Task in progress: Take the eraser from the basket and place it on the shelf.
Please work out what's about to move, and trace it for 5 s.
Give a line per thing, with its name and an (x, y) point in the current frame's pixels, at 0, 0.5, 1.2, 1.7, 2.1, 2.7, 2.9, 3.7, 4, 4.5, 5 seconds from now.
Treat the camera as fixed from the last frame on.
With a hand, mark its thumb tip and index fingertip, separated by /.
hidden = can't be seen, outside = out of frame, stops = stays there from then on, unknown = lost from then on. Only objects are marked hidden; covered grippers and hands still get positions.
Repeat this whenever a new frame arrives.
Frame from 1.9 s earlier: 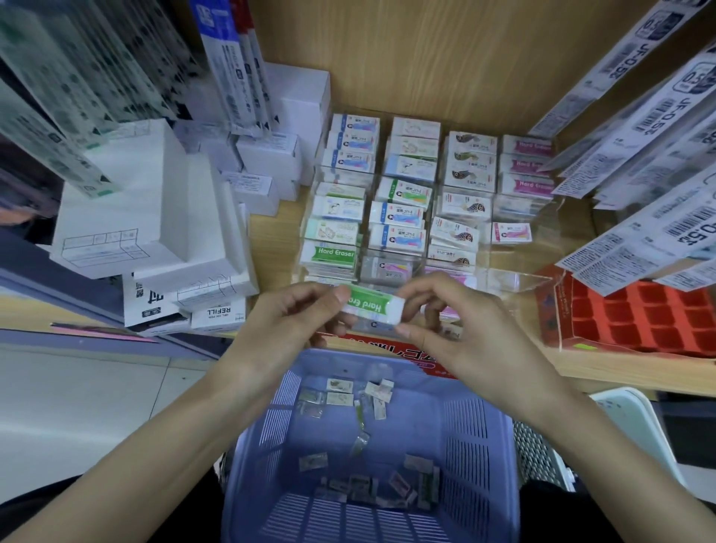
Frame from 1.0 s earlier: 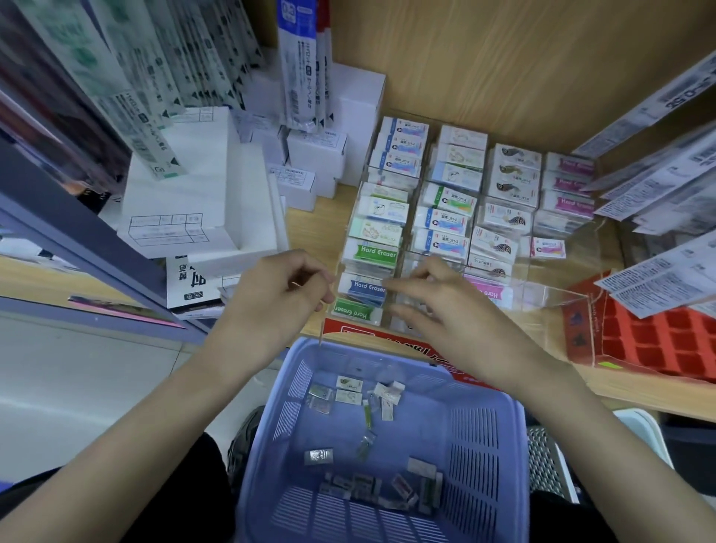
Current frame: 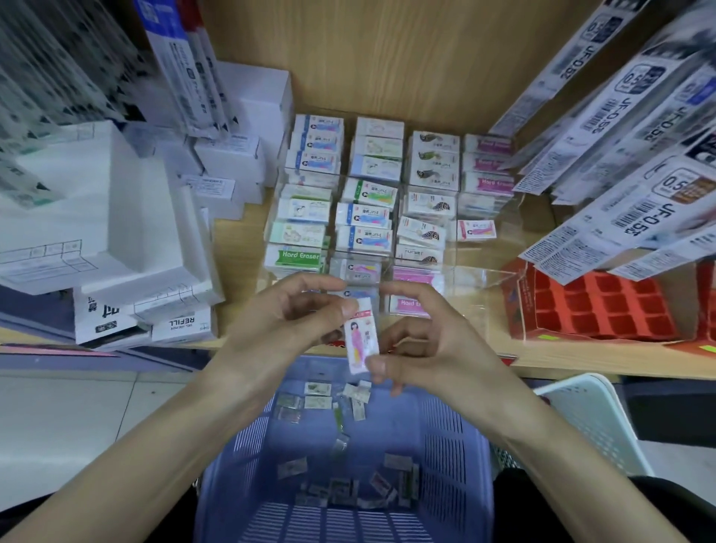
pink and white eraser with girl picture: (360, 335) (383, 298) (465, 249) (479, 227) (467, 224) (477, 223) stops
left hand: (366, 312)/(354, 289) (380, 298)/(383, 282) (467, 259)/(468, 238) (413, 291)/(388, 266) (380, 346)/(370, 294) (379, 346)/(367, 297) (379, 345)/(366, 297) (379, 348)/(368, 298) (378, 347)/(366, 299) (369, 354)/(363, 299) (355, 270)/(350, 235)
right hand: (365, 365)/(368, 295) (399, 311)/(391, 297) (480, 250)/(485, 232) (508, 241)/(489, 215) (483, 253)/(486, 244) (441, 265)/(421, 257) (443, 257)/(433, 257) (416, 243)/(429, 206) (418, 240)/(425, 203) (425, 247)/(428, 243) (379, 216)/(364, 193)

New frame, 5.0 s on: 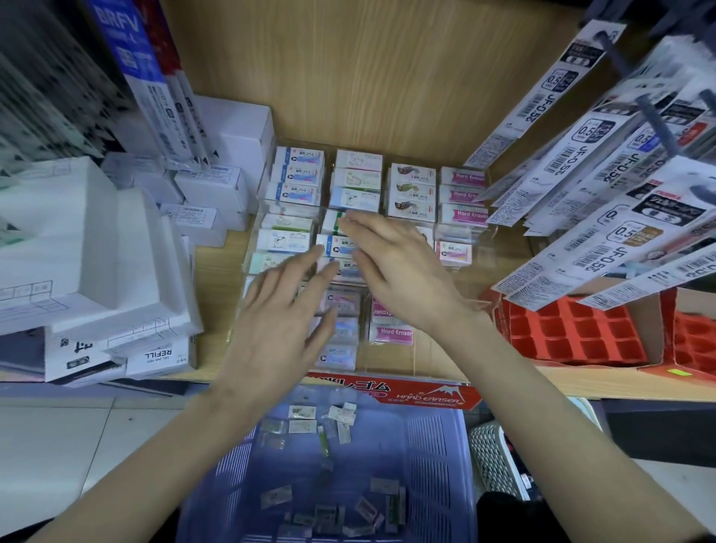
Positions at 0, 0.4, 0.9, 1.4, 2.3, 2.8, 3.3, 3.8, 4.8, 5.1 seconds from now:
white eraser with pink edge: hidden hidden hidden hidden hidden hidden (339, 441) (338, 475) (360, 444) (356, 444)
white eraser with pale blue print: hidden hidden hidden hidden hidden hidden hidden (318, 484) (310, 494) (302, 493)
left hand: (334, 303)/(330, 267) (331, 270)/(314, 252) (325, 271)/(319, 243) (270, 350)/(264, 320) (238, 469)/(223, 427) (238, 469)/(223, 428) (229, 472)/(219, 433) (318, 462)/(318, 462) (338, 429)/(354, 431) (339, 440)/(351, 428)
right hand: (358, 249)/(344, 225) (367, 233)/(355, 228) (387, 272)/(373, 244) (371, 290)/(367, 249) (324, 414)/(356, 412) (329, 413)/(339, 413) (335, 455)/(335, 440) (330, 500)/(312, 474) (368, 451)/(365, 433) (365, 472)/(369, 428)

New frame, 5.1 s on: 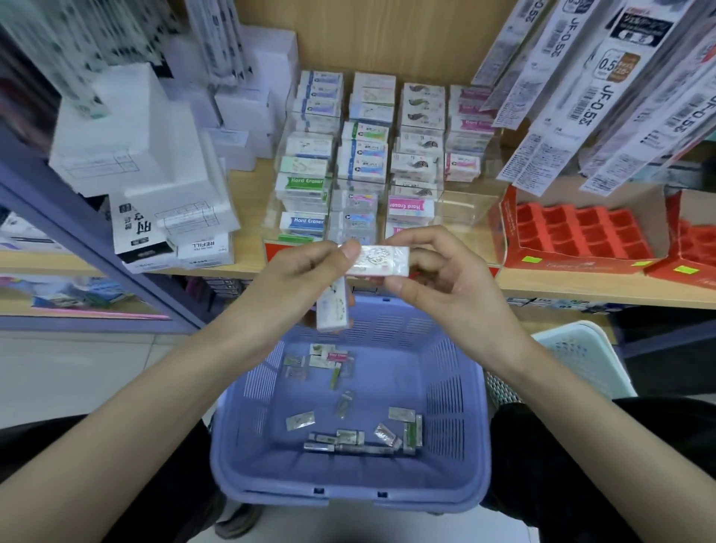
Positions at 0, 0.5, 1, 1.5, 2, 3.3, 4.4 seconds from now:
white eraser with pink edge: (376, 261) (366, 256) (329, 154) (312, 134) (304, 131) stops
white eraser with pale blue print: (331, 305) (350, 309) (288, 209) (234, 162) (259, 162) (278, 153) (288, 153)
left hand: (362, 245)/(371, 267) (383, 261)/(388, 280) (295, 188)/(308, 174) (235, 164)/(231, 135) (262, 169)/(255, 136) (281, 162)/(274, 141) (290, 163)/(284, 142)
right hand: (384, 279)/(387, 243) (382, 255)/(365, 236) (340, 167)/(343, 156) (328, 131)/(327, 129) (328, 126)/(320, 138) (318, 138)/(323, 130) (320, 160)/(328, 162)

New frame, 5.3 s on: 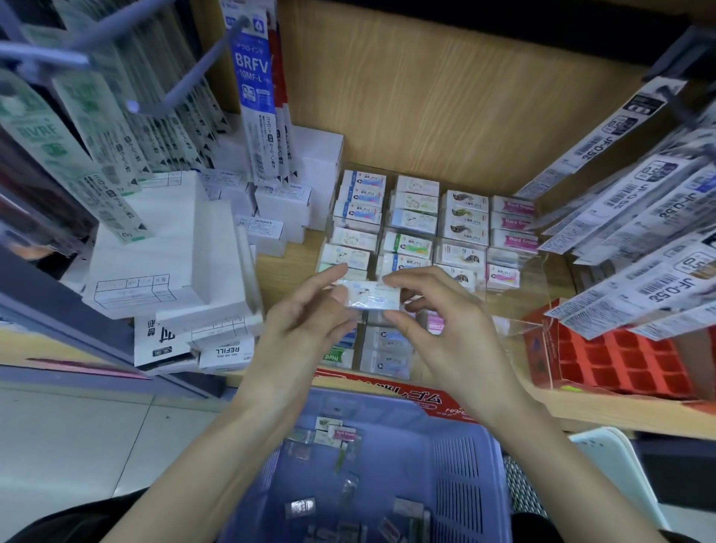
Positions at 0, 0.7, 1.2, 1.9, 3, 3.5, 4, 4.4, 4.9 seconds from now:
white eraser with pale blue print: (368, 296) (347, 236) stops
white and blue eraser with C logo: hidden hidden hidden hidden hidden hidden (352, 483) (362, 446) (412, 397)
white eraser with pale blue print: hidden hidden hidden hidden hidden hidden (372, 521) (451, 503) (469, 425)
left hand: (348, 292)/(352, 262) (344, 346)/(310, 282) (279, 443)/(271, 403) (277, 470)/(261, 435) (272, 458)/(244, 418) (270, 458)/(245, 419) (338, 494)/(345, 472) (368, 434)/(369, 437) (432, 406)/(418, 389)
right hand: (384, 312)/(377, 279) (376, 245)/(364, 240) (386, 494)/(371, 484) outside/(303, 516) (260, 540)/(275, 519) (289, 521)/(288, 514) (357, 512)/(357, 509) (430, 483)/(423, 460) (427, 423)/(418, 383)

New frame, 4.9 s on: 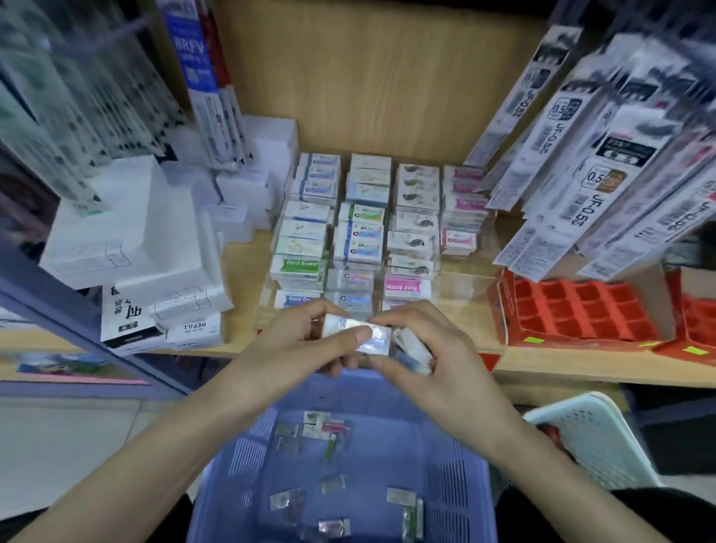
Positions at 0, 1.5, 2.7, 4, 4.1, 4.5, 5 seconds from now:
white and blue eraser with C logo: (357, 335) (358, 210) stops
white eraser with pale blue print: (412, 356) hidden (386, 307) (367, 278) (355, 276) (314, 204) (305, 207)
white and green eraser with C logo: hidden hidden (429, 310) hidden hidden hidden (325, 227)
white eraser with orange picture: hidden hidden (442, 296) (423, 286) (407, 286) (381, 258) (347, 221)
left hand: (370, 335)/(363, 328) (298, 266)/(290, 224) (369, 319)/(386, 277) (355, 290)/(357, 260) (352, 290)/(345, 255) (291, 287)/(269, 240) (307, 252)/(294, 218)
right hand: (371, 358)/(363, 324) (375, 214)/(382, 181) (398, 327)/(399, 313) (380, 294)/(379, 263) (370, 292)/(372, 265) (335, 204)/(327, 188) (321, 243)/(312, 201)

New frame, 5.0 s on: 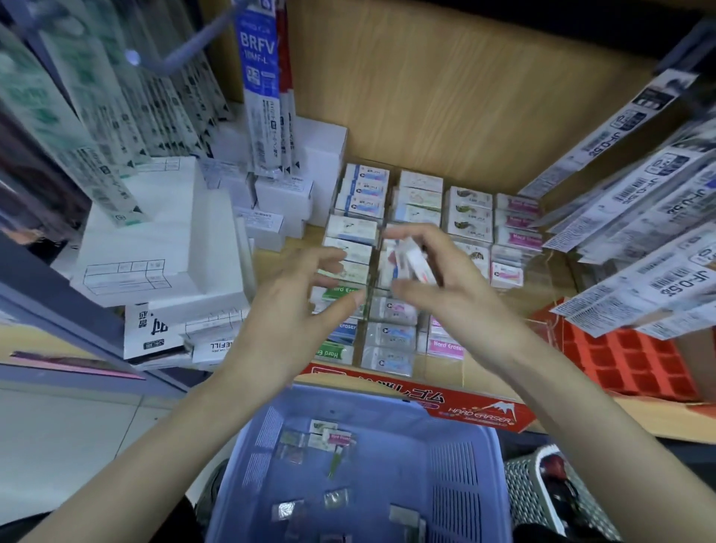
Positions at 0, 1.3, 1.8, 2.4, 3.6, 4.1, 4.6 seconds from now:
white and green eraser with C logo: (389, 266) (378, 303) (412, 302) (405, 303) (409, 308) (422, 334) (412, 378)
white eraser with orange picture: (416, 263) (474, 320) (482, 285) (489, 284) (453, 294) (460, 295) (460, 295)
left hand: (365, 290)/(354, 250) (362, 295)/(369, 276) (396, 299)/(403, 276) (388, 302)/(397, 280) (396, 313)/(394, 291) (424, 364)/(400, 349) (394, 359)/(397, 378)
right hand: (384, 283)/(378, 236) (479, 312)/(462, 309) (483, 276)/(485, 276) (505, 283)/(492, 248) (472, 293)/(471, 289) (433, 344)/(440, 322) (411, 373)/(408, 366)

